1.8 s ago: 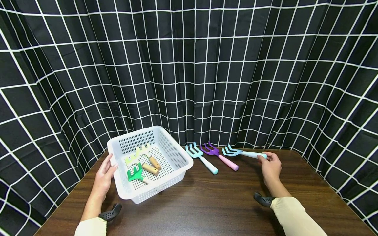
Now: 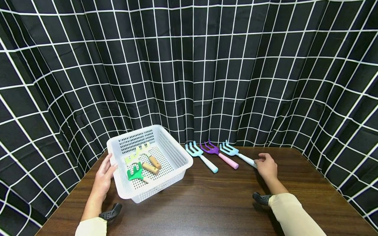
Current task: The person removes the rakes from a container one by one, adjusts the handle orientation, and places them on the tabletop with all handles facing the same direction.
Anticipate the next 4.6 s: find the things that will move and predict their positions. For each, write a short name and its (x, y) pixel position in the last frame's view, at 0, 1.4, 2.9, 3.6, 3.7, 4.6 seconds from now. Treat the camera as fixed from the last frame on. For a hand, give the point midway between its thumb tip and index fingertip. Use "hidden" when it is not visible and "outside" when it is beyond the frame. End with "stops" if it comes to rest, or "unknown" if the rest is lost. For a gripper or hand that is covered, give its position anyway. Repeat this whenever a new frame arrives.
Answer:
right hand: (262, 158) (223, 143) (171, 157) (153, 166) (152, 167) (148, 177)

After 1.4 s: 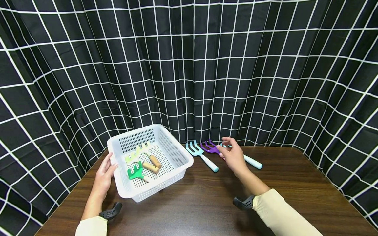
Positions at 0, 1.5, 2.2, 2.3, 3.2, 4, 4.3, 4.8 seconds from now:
bright green rake with wooden handle: (143, 178) (143, 178) (143, 178) (143, 178) (143, 178) (144, 175) (145, 172) (145, 168)
right hand: (224, 143) (171, 157) (153, 166) (152, 166) (148, 177) (151, 178) (151, 176) (154, 168)

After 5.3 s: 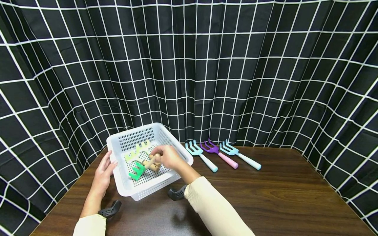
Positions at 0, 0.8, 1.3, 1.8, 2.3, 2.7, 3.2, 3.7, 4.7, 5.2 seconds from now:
bright green rake with wooden handle: (146, 166) (160, 167) (159, 161) (165, 161) (179, 153) (190, 153) (206, 151) (222, 151) (250, 152) (259, 152)
right hand: (157, 157) (162, 149) (167, 145) (180, 148) (198, 148) (211, 148) (228, 146) (243, 148) (270, 150) (278, 152)

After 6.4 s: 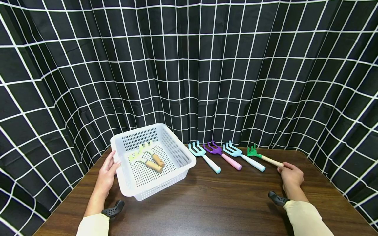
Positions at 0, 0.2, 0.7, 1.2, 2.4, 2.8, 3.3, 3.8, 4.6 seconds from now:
right hand: (286, 166) (284, 166) (281, 163) (280, 158) (243, 142) (228, 141) (207, 143) (194, 145) (177, 148)

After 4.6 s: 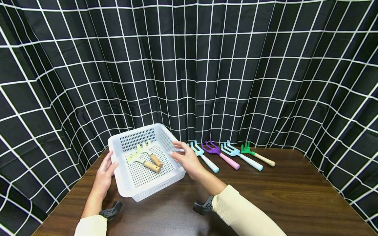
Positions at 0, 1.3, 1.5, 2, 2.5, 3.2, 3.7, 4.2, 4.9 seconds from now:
pale green rake with wooden handle: (144, 163) (144, 163) (144, 163) (144, 163) (144, 163) (145, 163) (146, 159) (149, 157) (150, 156)
right hand: (174, 148) (156, 153) (155, 156) (153, 166) (152, 172) (153, 169) (158, 158) (162, 149) (164, 150)

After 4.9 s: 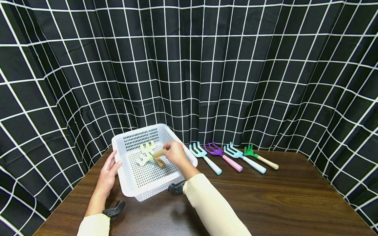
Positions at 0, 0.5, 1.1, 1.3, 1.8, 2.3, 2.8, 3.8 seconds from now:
pale green rake with wooden handle: (153, 156) (154, 157) (157, 157) (160, 158) (164, 158) (178, 160) (193, 159) (214, 155)
right hand: (167, 150) (168, 149) (166, 144) (167, 143) (176, 146) (195, 150) (212, 148) (238, 147)

